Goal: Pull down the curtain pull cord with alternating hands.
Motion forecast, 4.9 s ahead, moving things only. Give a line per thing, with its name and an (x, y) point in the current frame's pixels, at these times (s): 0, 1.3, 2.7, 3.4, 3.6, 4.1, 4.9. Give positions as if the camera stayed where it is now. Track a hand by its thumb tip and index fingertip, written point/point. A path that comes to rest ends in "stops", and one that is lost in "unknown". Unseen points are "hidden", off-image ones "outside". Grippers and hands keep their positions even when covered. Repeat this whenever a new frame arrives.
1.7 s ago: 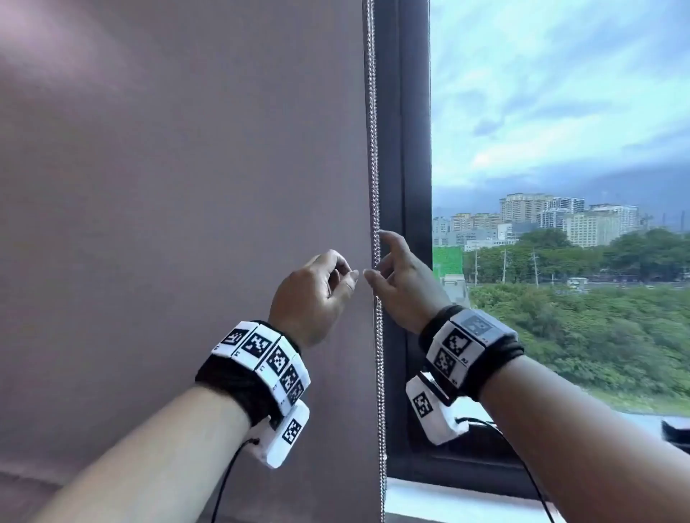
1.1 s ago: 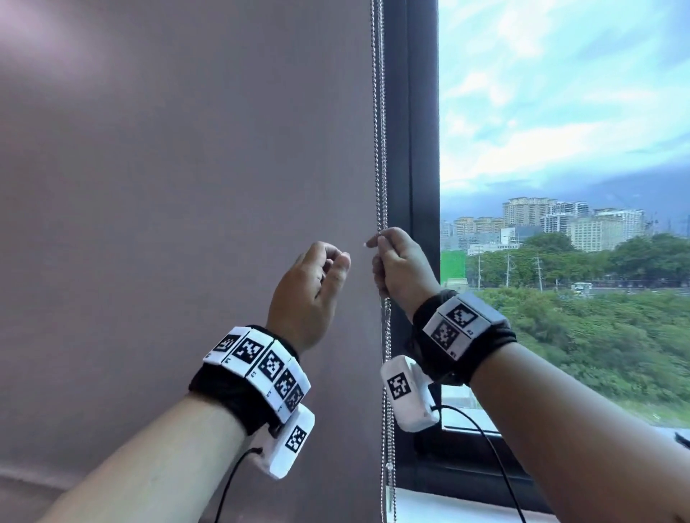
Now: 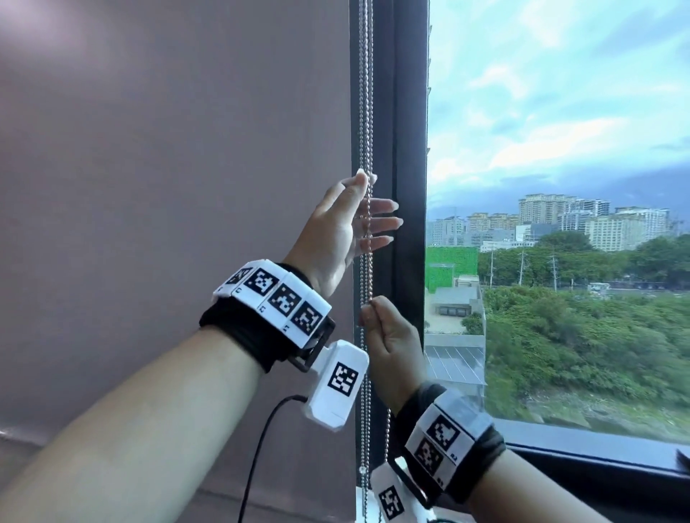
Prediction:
metal beaded pull cord: (370, 270) (338, 271) (354, 274) (349, 276) (346, 270) (345, 272) (345, 279)
gray roller blind: (176, 226) (190, 208) (199, 167) (197, 137) (198, 129) (200, 102) (189, 73)
left hand: (358, 176)/(376, 185) (341, 334)/(350, 359) (346, 234)/(347, 265) (354, 342)/(362, 372) (330, 326)/(374, 358) (341, 212)/(349, 246) (349, 320)/(359, 346)
right hand: (363, 309)/(365, 333) (333, 208)/(334, 206) (339, 337)/(340, 377) (351, 217)/(348, 255) (353, 244)/(357, 283) (341, 319)/(344, 356) (349, 201)/(333, 233)

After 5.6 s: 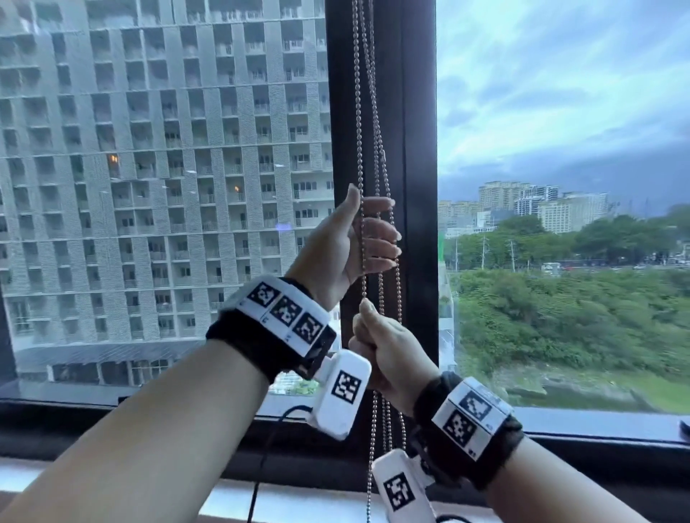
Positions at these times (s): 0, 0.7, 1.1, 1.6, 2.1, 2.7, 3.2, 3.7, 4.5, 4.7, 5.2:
metal beaded pull cord: (364, 270) (378, 269) (379, 273) (373, 274) (365, 269) (382, 267) (384, 267) (379, 267) (376, 262) (376, 259) (392, 252)
left hand: (351, 188)/(392, 210) (380, 284)/(382, 317) (375, 309)/(388, 352) (356, 181)/(395, 199) (357, 210)/(362, 248) (384, 336)/(384, 375) (347, 204)/(389, 227) (371, 192)/(385, 234) (380, 271)/(370, 313) (377, 273)/(367, 313) (380, 280)/(400, 309)
right hand: (361, 298)/(371, 337) (389, 239)/(355, 265) (382, 205)/(382, 243) (369, 301)/(374, 339) (392, 291)/(359, 312) (388, 211)/(384, 253) (384, 243)/(376, 280) (376, 313)/(383, 353) (387, 199)/(361, 213) (379, 190)/(362, 225) (399, 190)/(399, 227)

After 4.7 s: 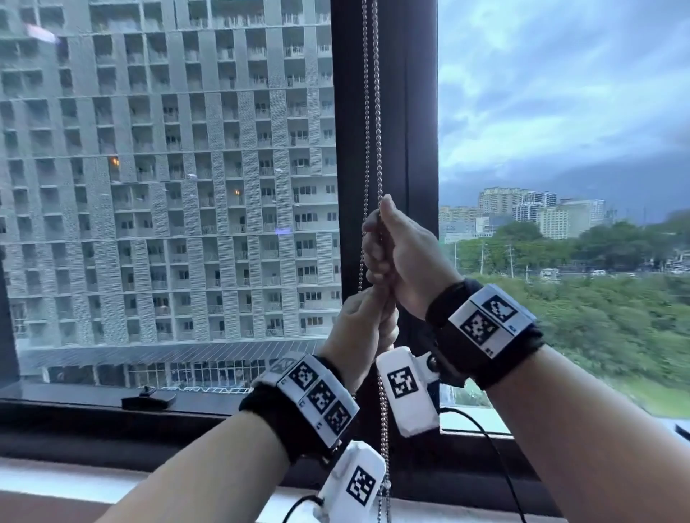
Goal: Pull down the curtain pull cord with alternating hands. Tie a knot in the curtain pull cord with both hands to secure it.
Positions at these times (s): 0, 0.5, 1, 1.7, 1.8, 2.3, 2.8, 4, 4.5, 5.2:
metal beaded pull cord: (382, 264) (397, 257) (424, 251) (412, 264) (401, 264) (379, 265) (405, 270) (407, 239) (409, 233) (386, 243)
left hand: (382, 278)/(373, 316) (385, 285)/(404, 313) (393, 207)/(405, 220) (410, 232)/(420, 263) (398, 232)/(408, 264) (381, 248)/(384, 279) (383, 296)/(385, 301) (410, 230)/(417, 254) (394, 244)/(397, 258) (374, 242)/(379, 250)
right hand: (385, 198)/(369, 231) (404, 199)/(405, 234) (434, 220)/(424, 254) (412, 274)/(406, 292) (411, 287)/(409, 293) (408, 289)/(371, 247) (387, 300)/(392, 300) (412, 238)/(391, 235) (411, 220)/(416, 246) (401, 334)/(407, 365)

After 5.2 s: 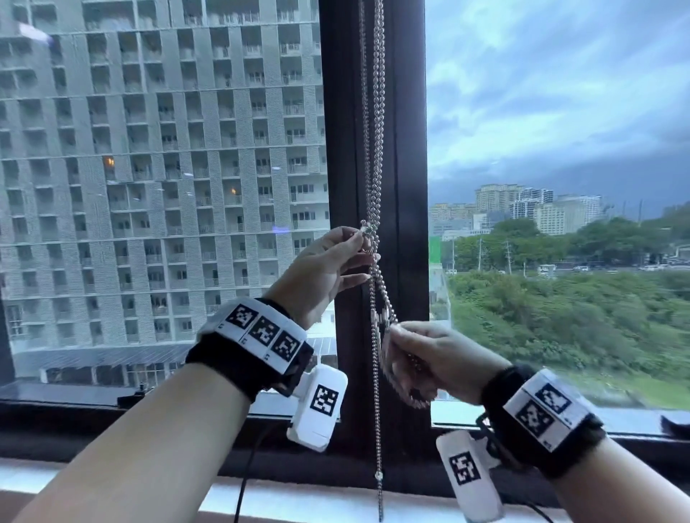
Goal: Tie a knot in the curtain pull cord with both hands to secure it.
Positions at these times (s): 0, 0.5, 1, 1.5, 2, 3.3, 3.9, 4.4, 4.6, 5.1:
metal beaded pull cord: (372, 239) (369, 262) (370, 252) (396, 244) (388, 205) (384, 216) (383, 212) (370, 219) (371, 230) (374, 249)
left hand: (360, 239)/(364, 246) (376, 276)/(373, 266) (374, 276)/(371, 301) (351, 290)/(363, 297) (393, 207)/(400, 217) (368, 213)/(375, 238) (361, 214)/(364, 237) (357, 224)/(362, 241) (357, 227)/(362, 238) (375, 233)/(394, 250)
right hand: (387, 329)/(393, 359) (359, 386)/(359, 413) (393, 282)/(352, 260) (384, 252)/(411, 271) (409, 209)/(413, 204) (388, 185)/(397, 219) (414, 191)/(406, 213) (427, 235)/(418, 254) (392, 301)/(402, 333) (367, 335)/(380, 367)

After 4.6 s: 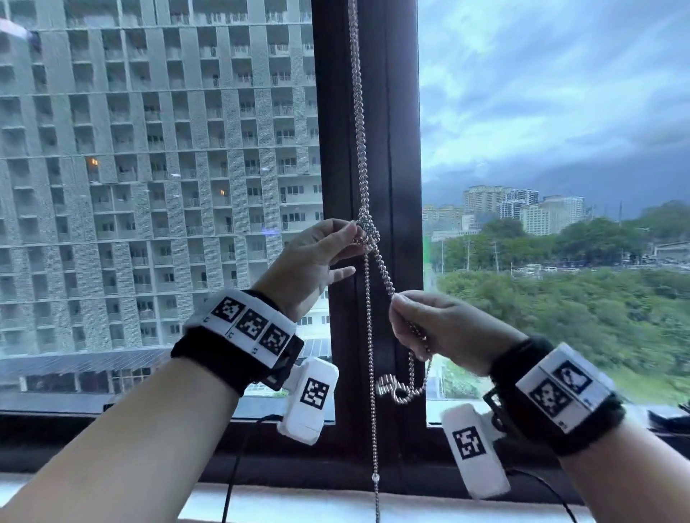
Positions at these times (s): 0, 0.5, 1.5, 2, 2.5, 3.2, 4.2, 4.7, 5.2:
metal beaded pull cord: (368, 230) (370, 249) (378, 258) (396, 199) (388, 189) (379, 198) (377, 195) (381, 236) (376, 232)
left hand: (353, 227)/(359, 238) (372, 233)/(391, 249) (369, 288)/(386, 302) (361, 213)/(386, 228) (381, 186)/(385, 200) (381, 195)/(370, 223) (355, 199)/(359, 214) (369, 208)/(375, 215) (386, 199)/(391, 238)
right hand: (389, 301)/(400, 333) (364, 336)/(378, 368) (370, 282)/(367, 275) (402, 192)/(407, 208) (410, 191)/(411, 184) (378, 188)/(374, 185) (432, 192)/(421, 218) (384, 292)/(395, 329) (367, 310)/(377, 346)

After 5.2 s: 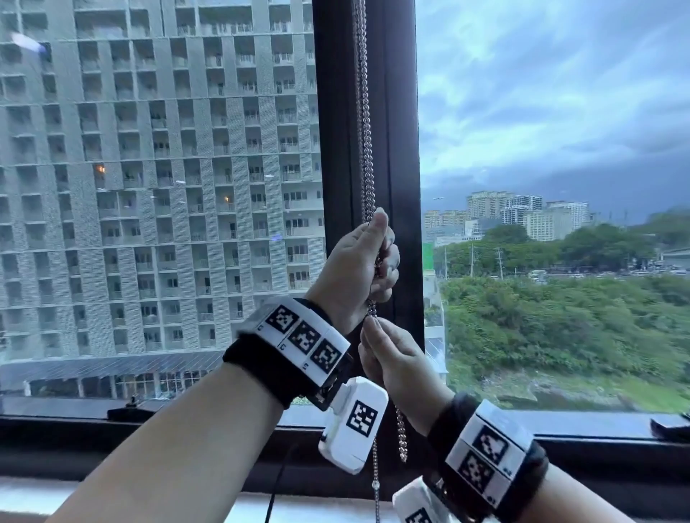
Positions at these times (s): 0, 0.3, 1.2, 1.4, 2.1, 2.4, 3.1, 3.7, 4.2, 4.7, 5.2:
metal beaded pull cord: (374, 243) (373, 245) (373, 257) (380, 250) (379, 212) (377, 213) (376, 213) (383, 241) (369, 236) (372, 231) (394, 238)
left hand: (383, 211)/(388, 249) (382, 215)/(388, 247) (353, 284)/(360, 292) (344, 263)/(354, 252) (371, 194)/(373, 219) (368, 194)/(366, 223) (355, 210)/(365, 229) (374, 239)/(395, 241) (380, 226)/(380, 253) (373, 273)/(381, 283) (374, 241)/(385, 267)
right hand: (366, 319)/(376, 354) (365, 321)/(370, 350) (357, 279)/(362, 270) (365, 253)/(385, 262) (396, 208)/(388, 202) (376, 202)/(359, 217) (403, 185)/(405, 218) (385, 279)/(384, 315) (349, 300)/(352, 332) (377, 296)/(340, 248) (366, 248)/(386, 254)

